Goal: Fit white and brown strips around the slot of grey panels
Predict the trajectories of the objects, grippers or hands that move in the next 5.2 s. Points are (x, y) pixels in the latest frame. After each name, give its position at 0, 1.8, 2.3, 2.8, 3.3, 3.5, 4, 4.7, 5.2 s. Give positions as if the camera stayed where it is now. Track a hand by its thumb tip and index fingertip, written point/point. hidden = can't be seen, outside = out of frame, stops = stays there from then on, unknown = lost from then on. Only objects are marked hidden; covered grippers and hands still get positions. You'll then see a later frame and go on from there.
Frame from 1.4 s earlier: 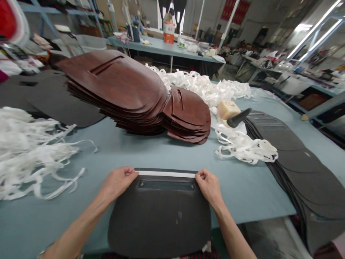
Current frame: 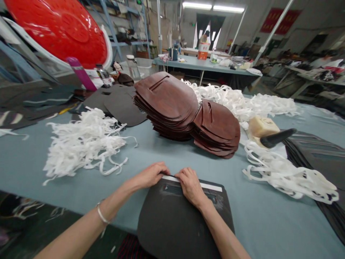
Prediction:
wide white strip: (199, 185) (187, 184) stops
narrow white strip: hidden (103, 160) (141, 182) (160, 190) (178, 208) (177, 211) (180, 211) (178, 198) (182, 194)
left hand: (163, 175)/(170, 177) (121, 167)/(124, 161) (136, 181)/(140, 180) (135, 173)/(139, 164) (177, 203)/(175, 210) (176, 205)/(173, 210) (168, 205)/(166, 209) (156, 186)/(157, 189) (156, 184)/(156, 186)

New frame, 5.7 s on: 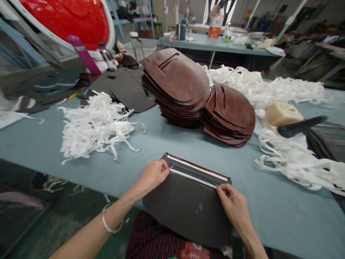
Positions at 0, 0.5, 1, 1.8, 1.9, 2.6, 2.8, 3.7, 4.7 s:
grey and brown slotted panel: (188, 201) (188, 201) (188, 201) (188, 202) (188, 201) (179, 191) (179, 191) (177, 195) (179, 192)
narrow white strip: (193, 178) (202, 178) (202, 179) (190, 178) (189, 179) (177, 172) (190, 183) (188, 187) (192, 179)
left hand: (167, 168)/(166, 171) (168, 176)/(174, 170) (167, 183)/(182, 174) (167, 170)/(164, 156) (166, 169)/(160, 153) (164, 165)/(163, 160) (163, 165)/(164, 158) (165, 169)/(171, 163) (184, 186)/(188, 175)
right hand: (218, 186)/(218, 192) (223, 191)/(223, 195) (223, 192)/(222, 195) (201, 183)/(195, 183) (198, 182)/(193, 180) (189, 171)/(187, 175) (176, 162)/(172, 162) (175, 170)/(170, 166) (209, 203)/(202, 196)

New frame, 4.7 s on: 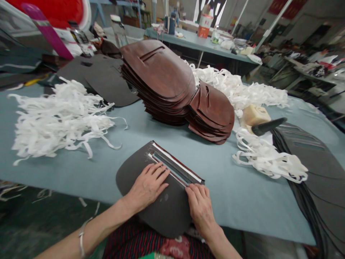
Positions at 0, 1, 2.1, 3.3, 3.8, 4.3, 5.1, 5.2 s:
grey and brown slotted panel: (161, 189) (156, 190) (157, 189) (159, 162) stops
narrow white strip: (172, 175) (155, 163) stops
narrow white strip: hidden hidden hidden (113, 147) (141, 161) (166, 179) (156, 175) (156, 175)
left hand: (166, 183)/(171, 172) (163, 161)/(170, 153) (186, 195)/(191, 182) (107, 152)/(116, 143) (160, 169)/(165, 164) (144, 172)/(144, 176) (127, 165)/(128, 167) (128, 165)/(129, 167)
right hand: (190, 197)/(184, 191) (179, 173)/(175, 168) (197, 198)/(195, 200) (120, 149)/(117, 150) (180, 180)/(174, 182) (190, 189)/(188, 192) (179, 183)/(181, 189) (179, 183)/(181, 189)

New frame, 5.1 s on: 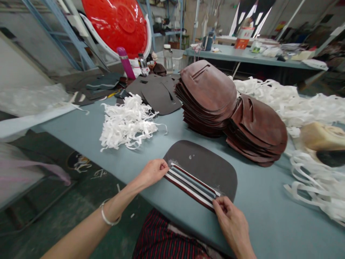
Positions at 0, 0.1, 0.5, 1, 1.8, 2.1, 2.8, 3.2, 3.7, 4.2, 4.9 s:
grey and brown slotted panel: (201, 174) (201, 174) (201, 174) (201, 174) (206, 171) (204, 174) (204, 174) (204, 173) (206, 177) stops
narrow white strip: (191, 185) (191, 185) (193, 185) (192, 185) (194, 179) (192, 178) (190, 176) (191, 177) (182, 168) (192, 180) (209, 197)
left hand: (168, 168)/(167, 171) (168, 168)/(167, 171) (169, 169)/(169, 169) (163, 184)/(180, 177) (181, 174)/(184, 164) (180, 173)/(181, 163) (179, 173)/(182, 165) (184, 181)/(189, 174) (179, 174)/(181, 163) (179, 171)/(183, 162) (179, 174)/(186, 167)
right hand: (215, 201)/(216, 208) (215, 200)/(216, 208) (217, 201)/(217, 208) (220, 203)/(218, 207) (210, 191)/(206, 194) (213, 187)/(209, 190) (203, 177)/(200, 180) (203, 176)/(200, 179) (190, 167)/(186, 166) (206, 196)/(199, 187) (189, 176)/(184, 172)

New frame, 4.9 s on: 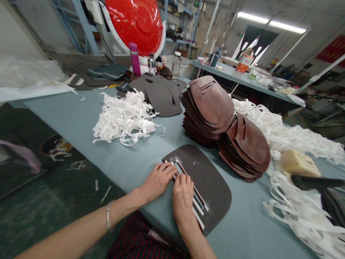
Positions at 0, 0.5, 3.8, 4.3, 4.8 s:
grey and brown slotted panel: (197, 187) (197, 183) (248, 143) stops
narrow white strip: (197, 205) (188, 193) hidden hidden hidden
right hand: (181, 182)/(176, 177) (206, 227)/(199, 216) unknown

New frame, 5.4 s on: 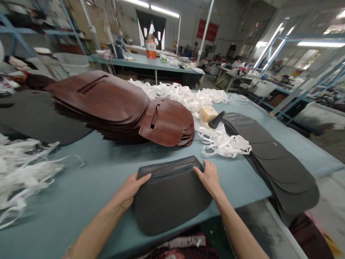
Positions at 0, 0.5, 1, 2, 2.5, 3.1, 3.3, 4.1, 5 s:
grey and brown slotted panel: (172, 194) (160, 209) (160, 219) (238, 172) stops
wide white strip: hidden hidden hidden hidden (231, 145) (219, 147) (221, 146) (171, 171) (161, 189)
right hand: (197, 166)/(202, 160) (196, 179)/(191, 172) (198, 199)/(189, 193) (216, 170)/(214, 164) (236, 147)/(231, 144) (222, 149)/(220, 150) (223, 150)/(222, 146) (187, 161)/(184, 154) (182, 186)/(179, 182)

